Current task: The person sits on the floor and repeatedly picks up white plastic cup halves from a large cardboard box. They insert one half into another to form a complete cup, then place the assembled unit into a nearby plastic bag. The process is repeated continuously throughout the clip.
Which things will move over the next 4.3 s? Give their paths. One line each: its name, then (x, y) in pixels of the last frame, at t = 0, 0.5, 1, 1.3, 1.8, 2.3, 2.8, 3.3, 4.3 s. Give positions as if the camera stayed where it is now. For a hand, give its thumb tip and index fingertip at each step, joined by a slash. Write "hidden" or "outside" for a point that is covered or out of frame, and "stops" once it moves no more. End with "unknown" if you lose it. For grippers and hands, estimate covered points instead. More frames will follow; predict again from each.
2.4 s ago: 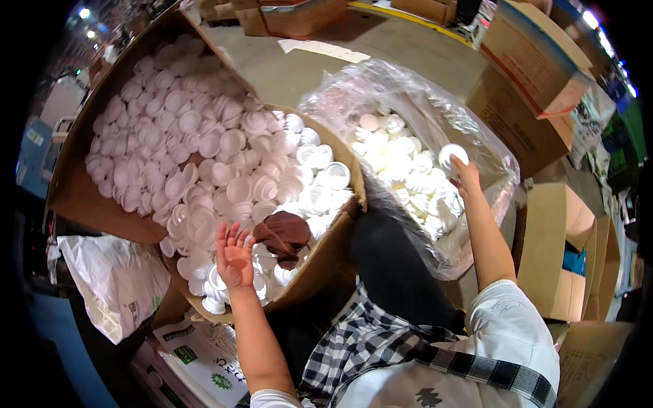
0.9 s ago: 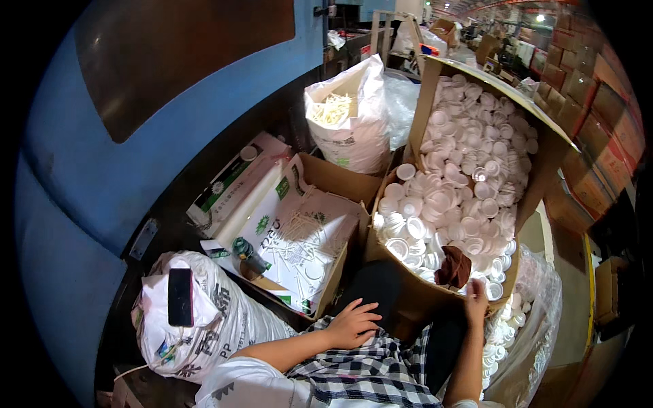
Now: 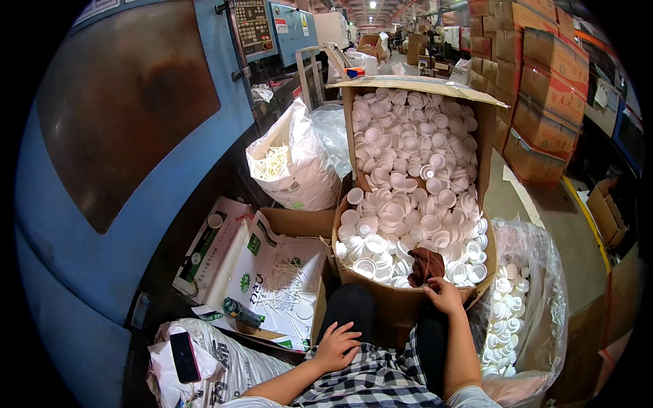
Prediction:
brown cloth: (425, 265) (425, 265) (428, 263) (430, 266) (435, 270) (439, 269) (440, 269) (435, 267) (435, 253)
white plastic cup half: (304, 311) (304, 311) (304, 311) (304, 311) (304, 311) (304, 311) (304, 312) (304, 313) (342, 257)
left hand: (357, 349)/(358, 346) (355, 348)/(357, 346) (288, 279)/(289, 279) (254, 258)/(252, 256) (227, 236)/(221, 225) (222, 240)/(220, 237) (300, 311)/(299, 312) (305, 316)/(299, 312) (342, 260)/(334, 248)
right hand: (426, 290)/(431, 282) (425, 289)/(429, 281) (431, 279)/(437, 266) (433, 280)/(439, 270) (442, 277)/(448, 273) (445, 275)/(451, 273) (445, 275)/(451, 273) (440, 276)/(446, 271) (444, 265)/(449, 258)

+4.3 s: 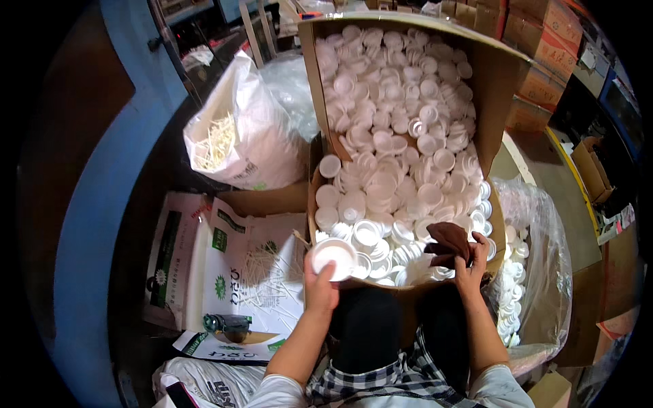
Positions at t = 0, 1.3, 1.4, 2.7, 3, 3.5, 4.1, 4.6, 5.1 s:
brown cloth: (450, 243) (462, 214) (458, 213) (470, 231) (478, 231) stops
white plastic cup half: hidden (416, 220) (411, 219) (411, 225) (420, 225) (428, 226) (437, 223) (443, 223) (444, 223)
white plastic cup half: (334, 259) (441, 224) (437, 224) hidden (445, 247) (453, 234) (446, 229) stops
left hand: (334, 263)/(320, 245) (396, 230)/(385, 208) (388, 224)/(376, 203) (379, 218)/(398, 215) (385, 219)/(407, 217) (398, 222)/(415, 218) (417, 228)/(427, 220) (423, 233)/(429, 222) (424, 233)/(430, 222)
right hand: (461, 256)/(467, 248) (457, 205)/(453, 199) (457, 204)/(451, 198) (470, 225)/(482, 210) (450, 254)/(446, 238) (452, 248)/(458, 222) (440, 247)/(452, 220) stops

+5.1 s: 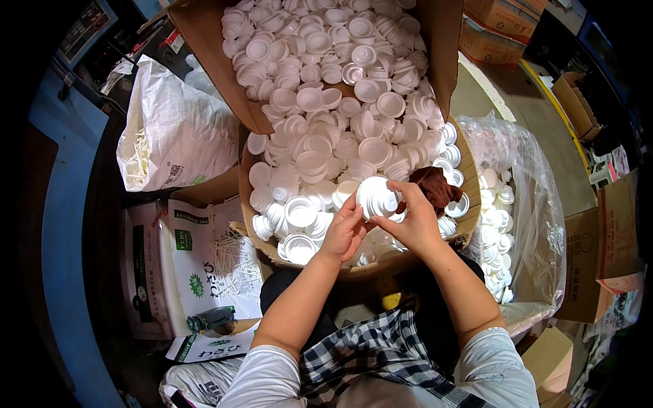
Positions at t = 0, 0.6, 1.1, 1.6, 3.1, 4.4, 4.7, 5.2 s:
white plastic cup half: (371, 196) (374, 198) (500, 158) hidden hidden hidden hidden hidden
white plastic cup half: (382, 199) (375, 206) (500, 163) hidden hidden hidden hidden hidden
white plastic cup half: hidden hidden hidden hidden (332, 168) (354, 170) stops
left hand: (360, 204)/(368, 188) (364, 212)/(364, 188) (337, 182)/(329, 169) (361, 206)/(342, 177) (303, 169)/(327, 160) (337, 175)/(350, 159) (337, 177)/(350, 160) (356, 182)/(351, 162)
right hand: (378, 219)/(392, 185) (379, 220)/(384, 190) (503, 159)/(503, 161) (503, 263)/(503, 272) (384, 168)/(383, 158) (357, 195)/(368, 152) (356, 197)/(365, 154) (360, 198)/(360, 156)

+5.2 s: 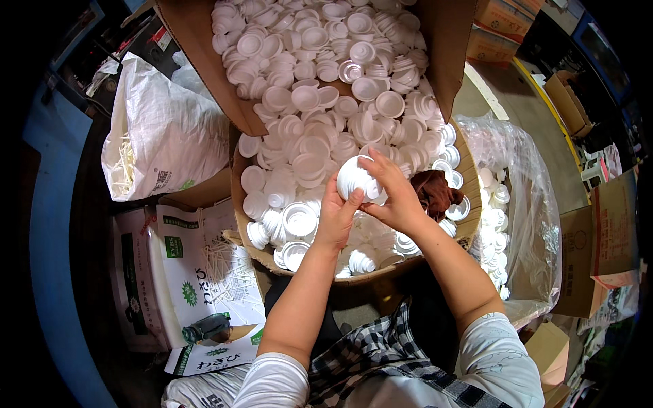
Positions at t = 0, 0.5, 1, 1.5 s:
white plastic cup half: (357, 176) (358, 175) (505, 145) (498, 291)
white ribbed plastic cup half: (364, 183) (361, 183) (504, 149) (497, 293)
left hand: (360, 189)/(353, 167) (353, 189)/(349, 168) (329, 180)/(338, 163) (326, 186)/(337, 172)
right hand: (363, 205)/(364, 161) (368, 197)/(369, 158) (500, 152)/(511, 150) (497, 285)/(499, 287)

